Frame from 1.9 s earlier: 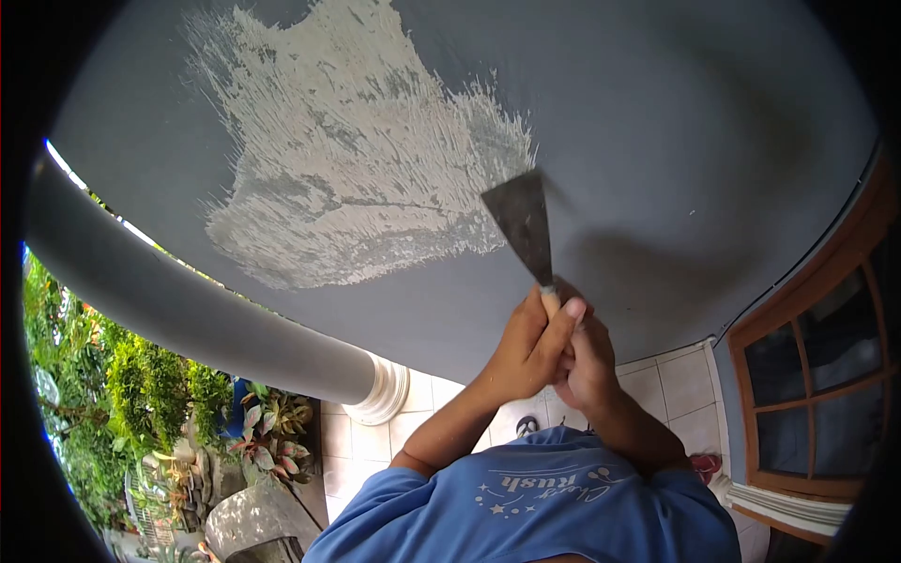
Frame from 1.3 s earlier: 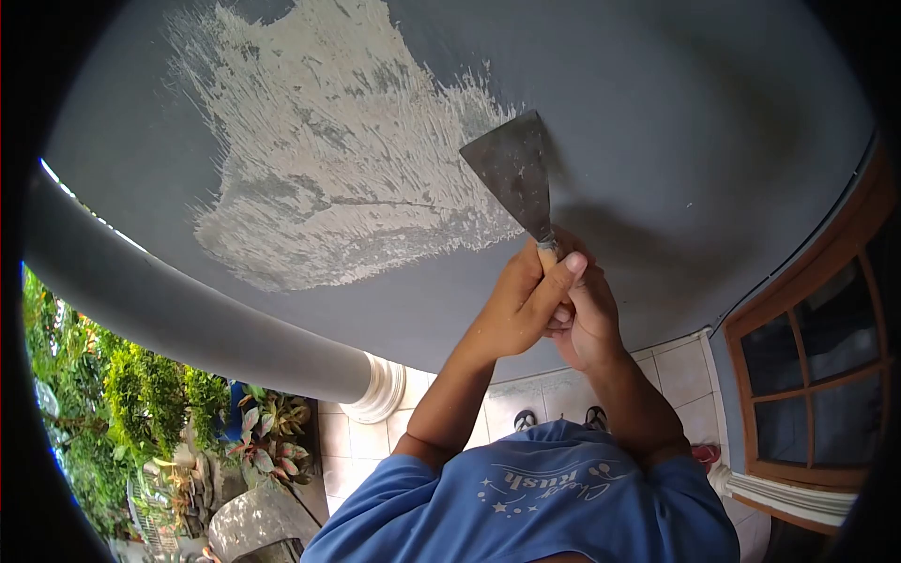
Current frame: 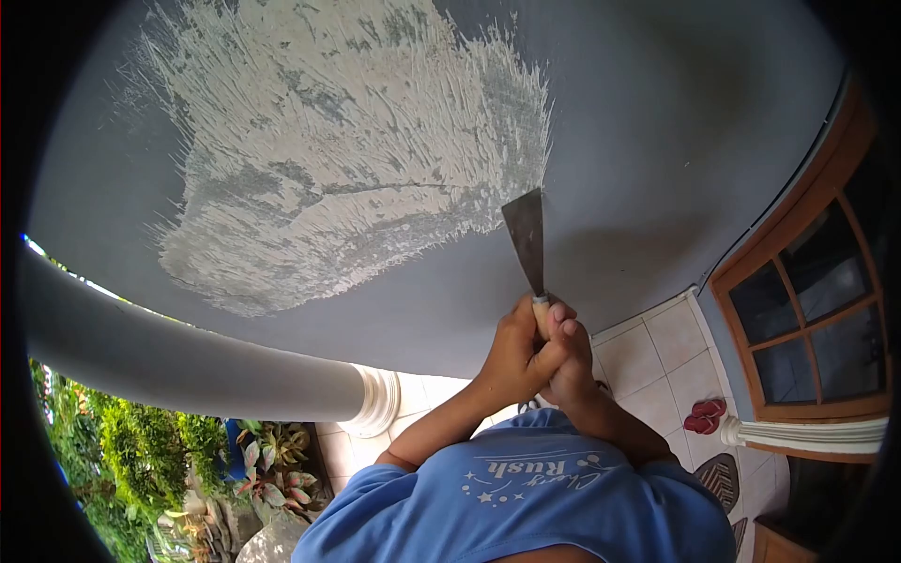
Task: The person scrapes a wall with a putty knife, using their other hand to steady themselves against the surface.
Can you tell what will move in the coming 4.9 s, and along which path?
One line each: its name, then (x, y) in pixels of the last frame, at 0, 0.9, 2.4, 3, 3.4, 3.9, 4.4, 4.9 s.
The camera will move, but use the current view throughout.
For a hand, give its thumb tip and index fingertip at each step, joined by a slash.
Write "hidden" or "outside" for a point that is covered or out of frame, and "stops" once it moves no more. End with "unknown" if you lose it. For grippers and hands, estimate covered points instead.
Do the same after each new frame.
putty knife with wooden handle: (531, 253) (551, 218) (546, 236) (555, 179) (556, 208) (547, 214) (546, 173) (531, 257)
left hand: (571, 325)/(562, 313) (594, 304)/(578, 289) (598, 307)/(589, 296) (618, 263)/(585, 255) (616, 285)/(595, 281) (616, 281)/(595, 274) (603, 248)/(594, 260) (559, 300)/(571, 312)
right hand: (566, 309)/(540, 322) (585, 283)/(559, 302) (606, 291)/(567, 307) (604, 244)/(568, 262) (603, 258)/(575, 288) (605, 245)/(577, 271) (590, 225)/(576, 264) (561, 307)/(538, 320)

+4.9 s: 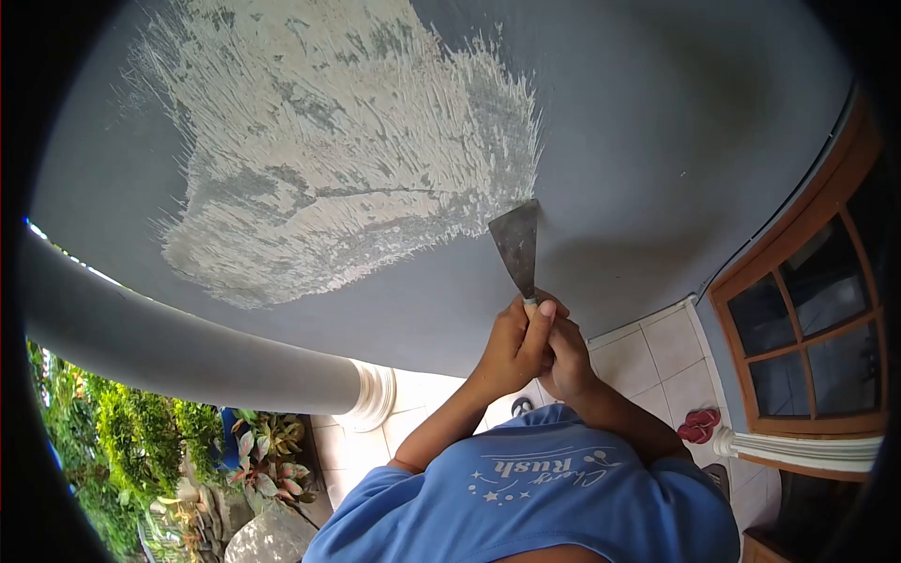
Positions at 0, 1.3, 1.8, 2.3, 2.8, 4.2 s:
putty knife with wooden handle: (521, 262) (519, 263) (510, 266) (537, 229) (525, 242) (544, 260)
left hand: (545, 305)/(559, 317) (562, 332)/(545, 322) (559, 323)/(541, 321) (578, 308)/(547, 297) (559, 311)/(556, 306) (574, 337)/(570, 321)
right hand: (548, 312)/(525, 324) (558, 319)/(527, 327) (550, 315)/(522, 323) (568, 281)/(531, 292) (551, 302)/(528, 321) (552, 320)/(544, 310)

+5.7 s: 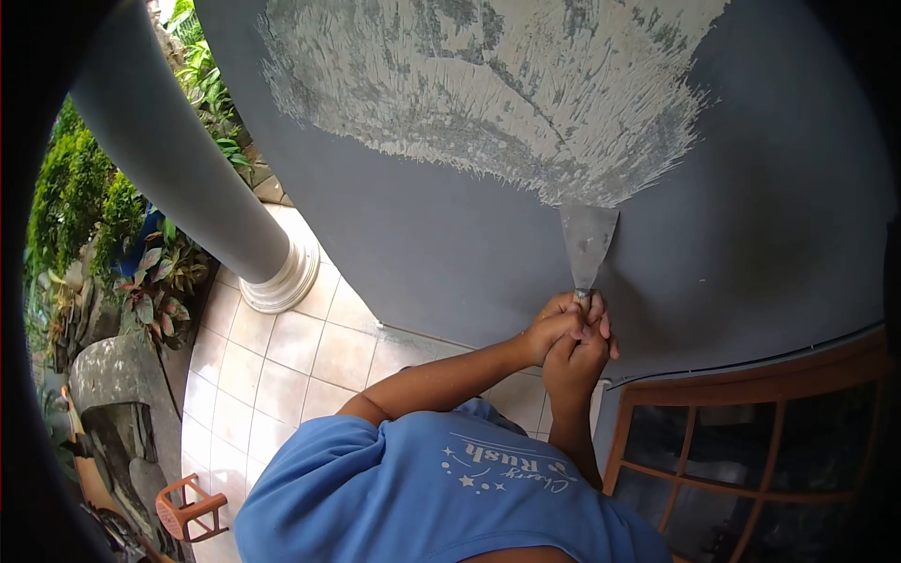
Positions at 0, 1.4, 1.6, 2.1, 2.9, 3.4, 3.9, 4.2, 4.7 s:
putty knife with wooden handle: (587, 255) (579, 238) (570, 219) (582, 239) (582, 242) (585, 237) (596, 247) (586, 243) (584, 239)
left hand: (585, 329)/(586, 322) (575, 322)/(582, 311) (570, 304)/(576, 295) (575, 321)/(583, 311) (575, 325)/(584, 318) (580, 314)/(590, 313) (592, 320)/(599, 318) (589, 325)/(597, 325) (585, 322)/(596, 317)
right hand: (571, 295)/(572, 280) (562, 307)/(569, 289) (562, 289)/(566, 277) (564, 306)/(570, 294) (562, 307)/(578, 296) (574, 307)/(584, 285) (588, 306)/(591, 302) (573, 319)/(581, 308) (571, 310)/(580, 294)

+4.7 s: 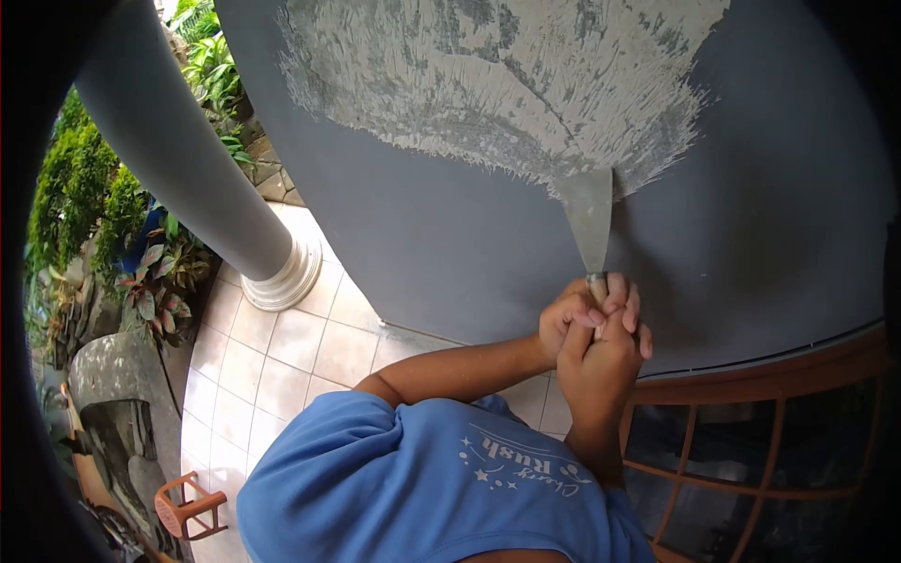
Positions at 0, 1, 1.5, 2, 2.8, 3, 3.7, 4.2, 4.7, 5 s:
putty knife with wooden handle: (591, 231) (587, 226) (574, 221) (546, 198) (559, 216) (569, 220) (553, 190) (554, 204) (526, 184) (525, 194)
left hand: (593, 310)/(603, 306) (594, 301)/(605, 299) (571, 293)/(585, 291) (557, 282)/(571, 281) (567, 293)/(579, 294) (578, 298)/(588, 298) (580, 267)/(592, 267) (539, 291)/(559, 293) (546, 265)/(560, 266) (535, 271)/(551, 273)
right hand: (579, 300)/(587, 285) (586, 299)/(594, 288) (559, 283)/(576, 282) (545, 280)/(560, 276) (559, 296)/(572, 289) (572, 294)/(581, 282) (569, 260)/(579, 249) (542, 289)/(552, 283) (542, 265)/(555, 261) (526, 269)/(544, 268)

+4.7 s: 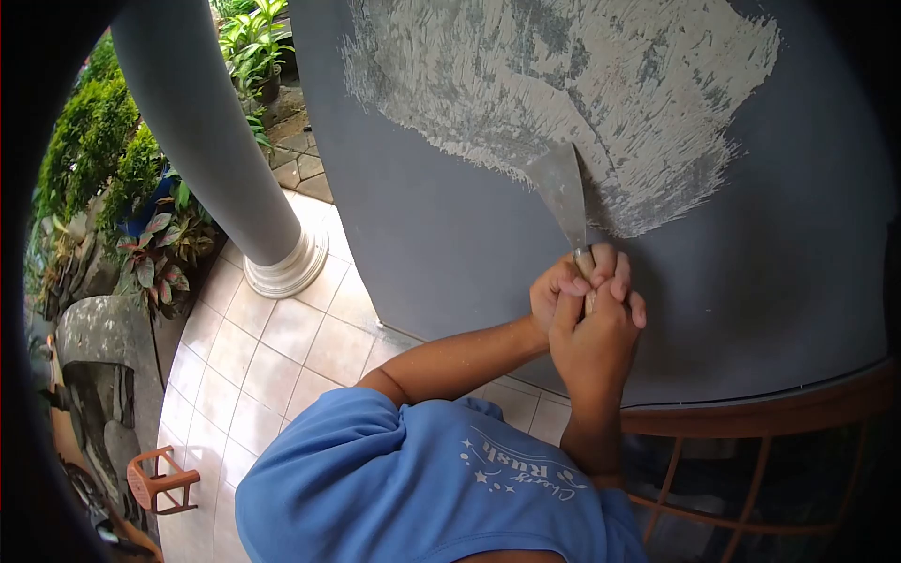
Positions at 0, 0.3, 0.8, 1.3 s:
putty knife with wooden handle: (567, 207) (566, 215) (541, 184) (550, 186)
left hand: (578, 284)/(590, 287) (569, 289)/(582, 292) (558, 261)/(571, 265) (562, 263)/(577, 266)
right hand: (572, 283)/(583, 282) (558, 286)/(573, 287) (555, 266)/(565, 269) (556, 269)/(565, 261)

